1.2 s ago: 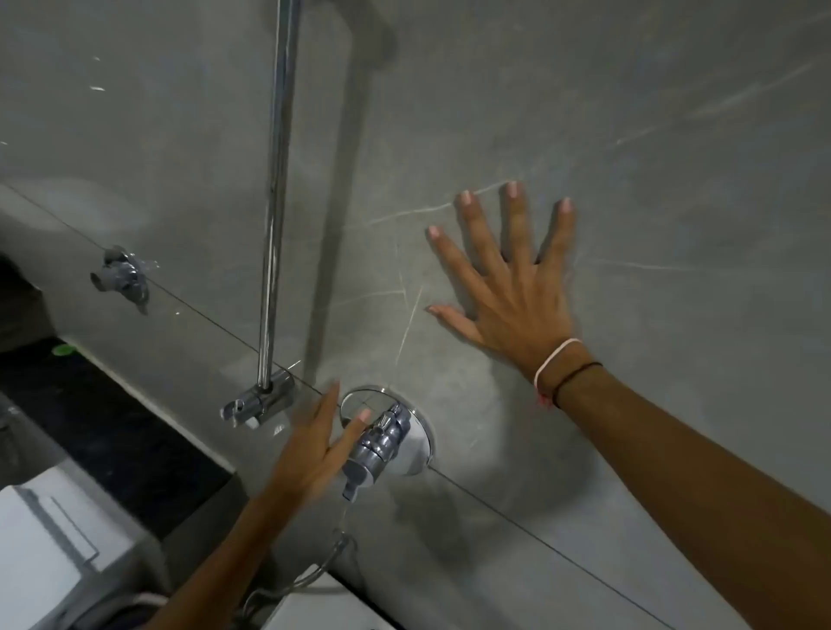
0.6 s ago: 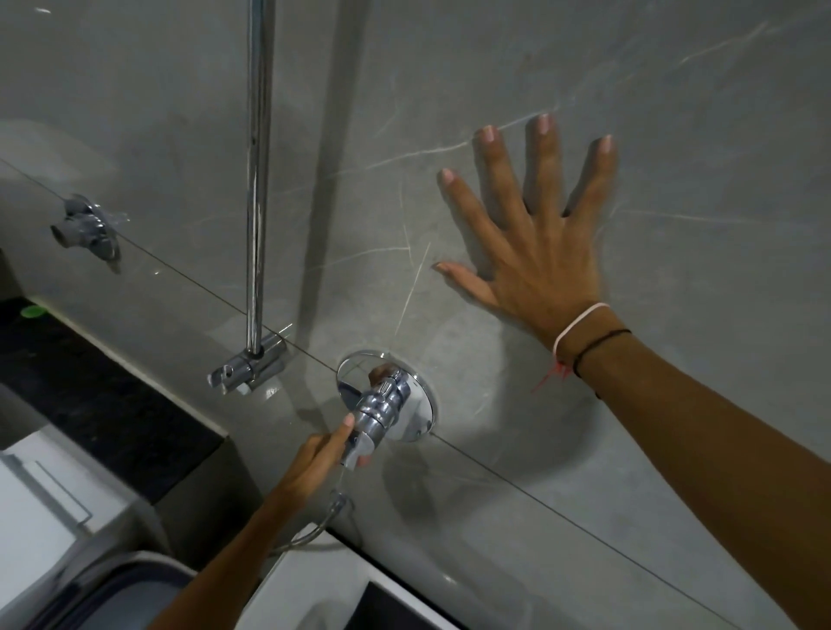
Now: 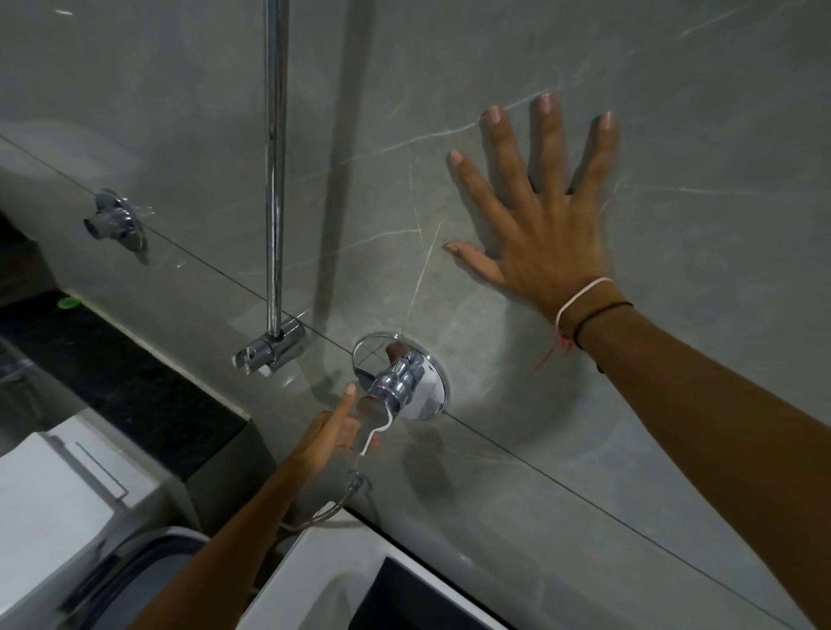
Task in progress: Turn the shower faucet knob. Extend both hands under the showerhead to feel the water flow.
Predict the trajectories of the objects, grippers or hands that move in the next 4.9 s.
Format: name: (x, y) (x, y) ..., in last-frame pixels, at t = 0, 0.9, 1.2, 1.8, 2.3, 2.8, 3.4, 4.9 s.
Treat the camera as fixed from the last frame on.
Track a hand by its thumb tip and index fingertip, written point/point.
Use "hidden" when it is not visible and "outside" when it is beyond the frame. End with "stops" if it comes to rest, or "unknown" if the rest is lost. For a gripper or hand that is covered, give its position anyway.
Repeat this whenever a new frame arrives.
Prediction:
chrome shower faucet handle: (382, 403) (384, 401) (390, 392) (393, 395) hidden hidden (400, 446) hidden
left hand: (346, 389)/(365, 436) (374, 343)/(398, 358) (409, 365)/(414, 363) (443, 432)/(413, 359) (442, 451)/(414, 366) (439, 451)/(412, 371) (293, 333)/(222, 222) unknown
right hand: (456, 237)/(472, 135) (456, 237)/(472, 137) (457, 237)/(473, 137) (455, 239)/(471, 136) (455, 239)/(471, 136) (454, 241)/(467, 137) (378, 170)/(393, 27) unknown

